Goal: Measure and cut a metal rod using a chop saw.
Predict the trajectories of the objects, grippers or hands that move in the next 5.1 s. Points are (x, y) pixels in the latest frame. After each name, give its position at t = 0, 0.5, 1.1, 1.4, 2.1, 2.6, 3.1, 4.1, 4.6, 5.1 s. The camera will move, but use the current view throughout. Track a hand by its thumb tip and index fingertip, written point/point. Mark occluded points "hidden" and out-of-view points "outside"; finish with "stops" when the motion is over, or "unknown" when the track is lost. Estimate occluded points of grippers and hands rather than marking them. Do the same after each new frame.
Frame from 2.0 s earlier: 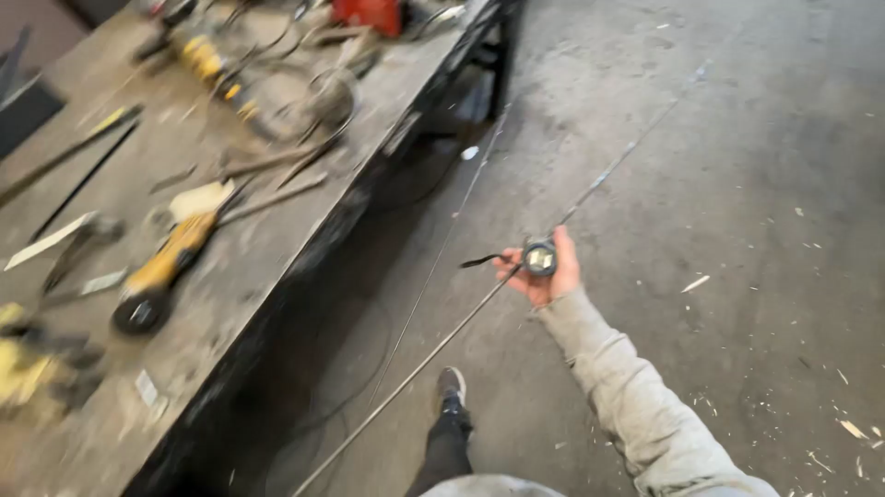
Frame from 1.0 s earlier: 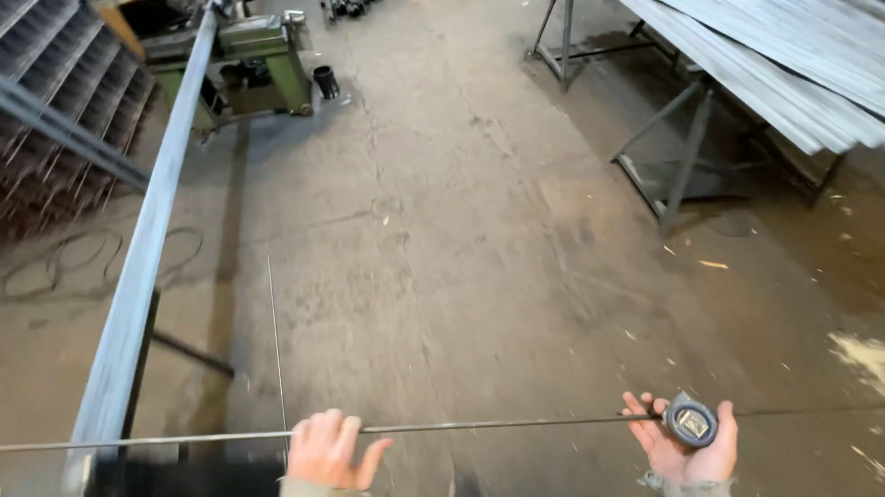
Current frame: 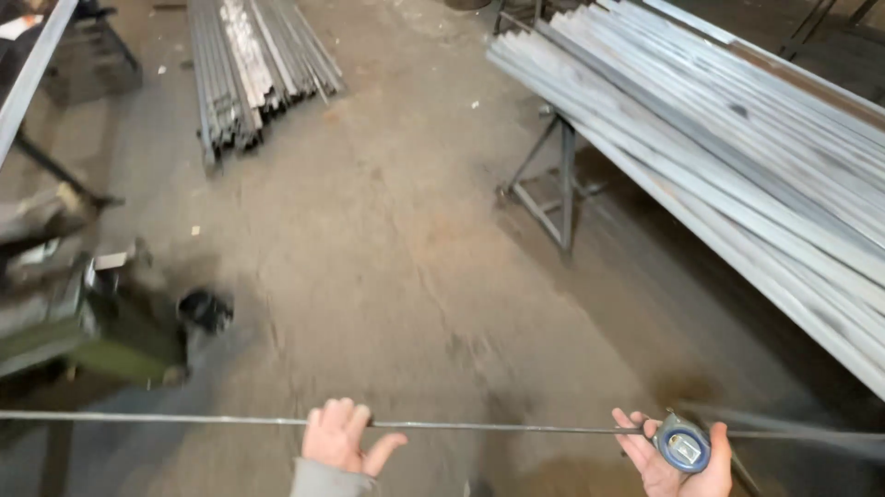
long thin metal rod: (449, 427) (473, 256) (490, 119) (508, 76) (521, 30) (529, 51) (515, 54) hidden hidden (563, 10)
blue and grey tape measure: (682, 445) (665, 311) (623, 188) (621, 144) (580, 92) (548, 56) (548, 42) (548, 17) (524, 53) (512, 68)
left hand: (392, 433)/(357, 421) (432, 258)/(408, 238) (461, 106)/(448, 90) (462, 62)/(452, 45) (501, 18)/(497, 10) (501, 26)/(496, 20) (501, 33)/(504, 27) unknown
right hand: (723, 426)/(652, 427) (710, 295)/(639, 300) (661, 183)/(608, 174) (649, 145)/(608, 136) (600, 92)/(576, 87) (569, 43)/(564, 55) (570, 73)/(587, 82) (552, 9)/(552, 20) (530, 45)/(527, 57) (526, 63)/(521, 72)

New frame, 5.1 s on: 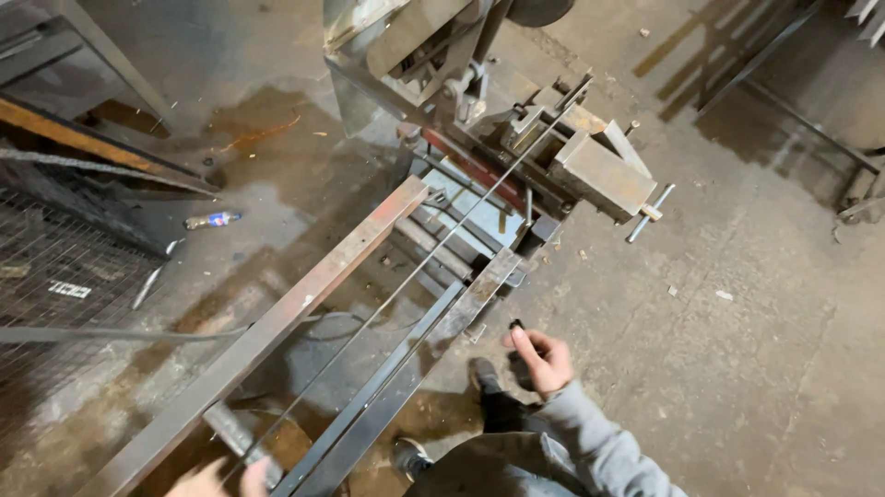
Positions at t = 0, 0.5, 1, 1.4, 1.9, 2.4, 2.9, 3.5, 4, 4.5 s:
long thin metal rod: (408, 280) (385, 307) (371, 337) (370, 333) (358, 319) (387, 305) (383, 304) (378, 309) (381, 306) (364, 313)
blue and grey tape measure: (523, 366) (404, 393) (364, 371) hidden hidden hidden hidden hidden hidden hidden
steel vise T-handle: (651, 213) (651, 213) (693, 263) (658, 275) (673, 263) (676, 255) (651, 272) (649, 278) (661, 274) (625, 293)
left hand: (249, 482)/(233, 486) (381, 363)/(402, 358) (375, 358)/(363, 349) (357, 365)/(338, 353) (324, 361)/(313, 359) (386, 317)/(374, 313) (375, 318)/(368, 322) (378, 319)/(374, 325) (366, 317)/(367, 318) (330, 350)/(320, 360)
right hand: (515, 336)/(508, 349) (657, 286)/(670, 233) (667, 270)/(663, 249) (617, 296)/(585, 311) (597, 325)/(641, 290) (599, 318)/(640, 268) (633, 270)/(621, 274) (626, 284)/(626, 284) (634, 287)/(647, 271) (600, 295)/(594, 302)

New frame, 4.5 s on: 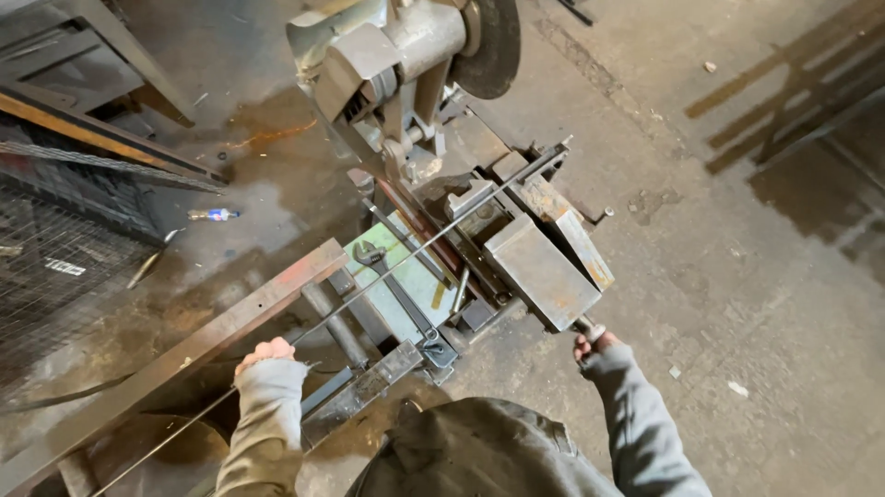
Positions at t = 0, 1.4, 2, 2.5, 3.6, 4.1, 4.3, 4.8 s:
long thin metal rod: (332, 315) (345, 321) (324, 350) (306, 346) (322, 328) stops
steel vise T-handle: (593, 333) (608, 339) (575, 378) (537, 390) (550, 361) (562, 348) (558, 347) (556, 357)
left hand: (293, 348)/(281, 357) (255, 433)/(249, 412) (394, 322)/(380, 302) (348, 314)/(342, 317) (375, 290)/(364, 289) (374, 296)/(371, 296) (378, 293)/(376, 291) (389, 282)/(382, 280)
right hand: (588, 324)/(584, 329) (597, 337)/(605, 326) (592, 358)/(598, 348) (556, 380)/(558, 357) (549, 362)/(550, 360) (570, 338)/(551, 340) (548, 361)/(552, 355) (554, 373)/(563, 355)

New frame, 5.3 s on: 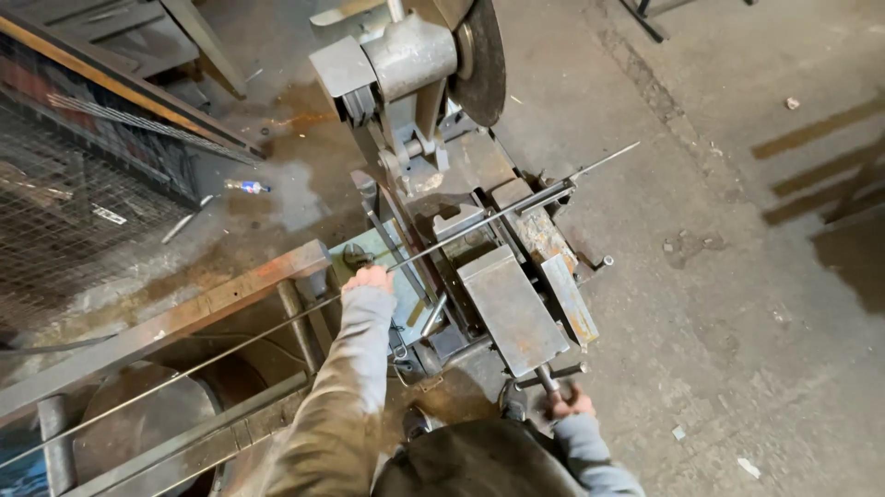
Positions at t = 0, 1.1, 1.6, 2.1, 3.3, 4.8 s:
long thin metal rod: (321, 305) (342, 299) stops
blue and grey tape measure: hidden (404, 341) (398, 345) (388, 351) (395, 433) (382, 449)
steel vise T-handle: (548, 378) (555, 363) (573, 346) (573, 344) (552, 318) (575, 318)
left hand: (390, 275)/(379, 271) (422, 327)/(414, 317) (419, 334)/(409, 323) (409, 336)/(401, 323) (413, 407)/(403, 392) (396, 417)/(387, 401)
right hand: (547, 392)/(557, 376) (539, 379)/(598, 348) (573, 355)/(527, 356) (590, 376)/(631, 362) (549, 352)/(569, 344) (574, 341)/(591, 334)

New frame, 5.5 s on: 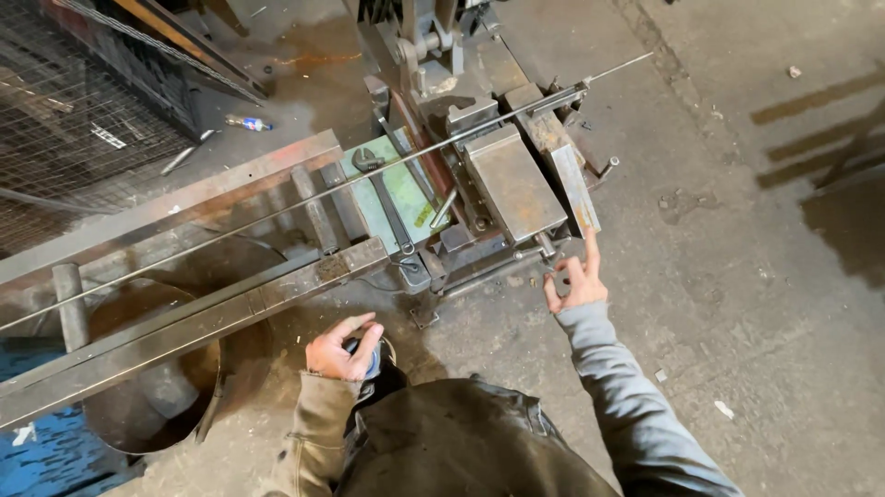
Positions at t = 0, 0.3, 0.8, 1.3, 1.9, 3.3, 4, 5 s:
blue and grey tape measure: (362, 355) (358, 349) (365, 369) (365, 349) (366, 352) (350, 351) (324, 377) (331, 309)
steel vise T-handle: (549, 250) (550, 242) (546, 254) (550, 241) (547, 239) (546, 243) (565, 240) (562, 255)
left hand: (376, 329)/(371, 316) (371, 337)/(374, 323) (379, 336)/(382, 322) (378, 335)/(375, 323) (378, 336)/(372, 326) (363, 337)/(355, 326) (341, 357)/(330, 345) (346, 293)/(341, 282)
right hand: (541, 283)/(549, 279) (508, 332)/(519, 334) (532, 328)/(533, 319) (546, 336)/(553, 330) (545, 287)/(548, 283) (505, 340)/(506, 326) (559, 256)/(552, 232) (548, 249)/(573, 243)

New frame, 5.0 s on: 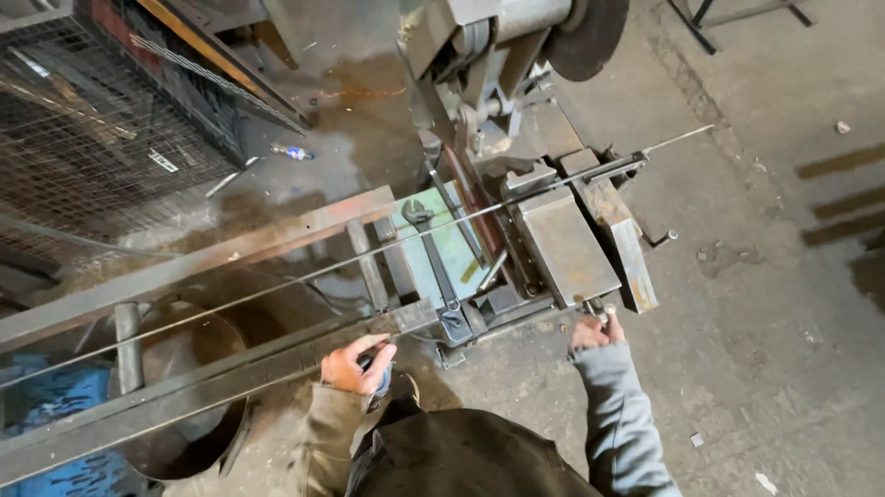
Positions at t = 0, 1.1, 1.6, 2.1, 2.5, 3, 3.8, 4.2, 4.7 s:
blue and grey tape measure: (373, 369) (357, 334) (360, 338) (351, 341) (356, 341) (362, 336) (361, 345) (365, 334) (367, 347)
steel vise T-handle: (599, 313) (593, 326) (600, 315) (605, 320) (604, 321) (594, 322) (593, 327) (587, 317) (578, 316)
left hand: (389, 352)/(383, 339) (376, 313)/(372, 303) (378, 320)/(374, 309) (369, 320)/(365, 309) (373, 321)/(371, 311) (380, 322)/(379, 312) (376, 322)/(374, 313) (383, 322)/(380, 311) (387, 323)/(383, 313)
right hand: (585, 307)/(611, 301) (597, 328)/(611, 329) (588, 312)/(600, 312) (592, 321)/(603, 322) (616, 322)/(617, 324) (606, 315)/(605, 324) (589, 328)/(596, 313) (577, 336)/(577, 343) (586, 328)/(604, 305)

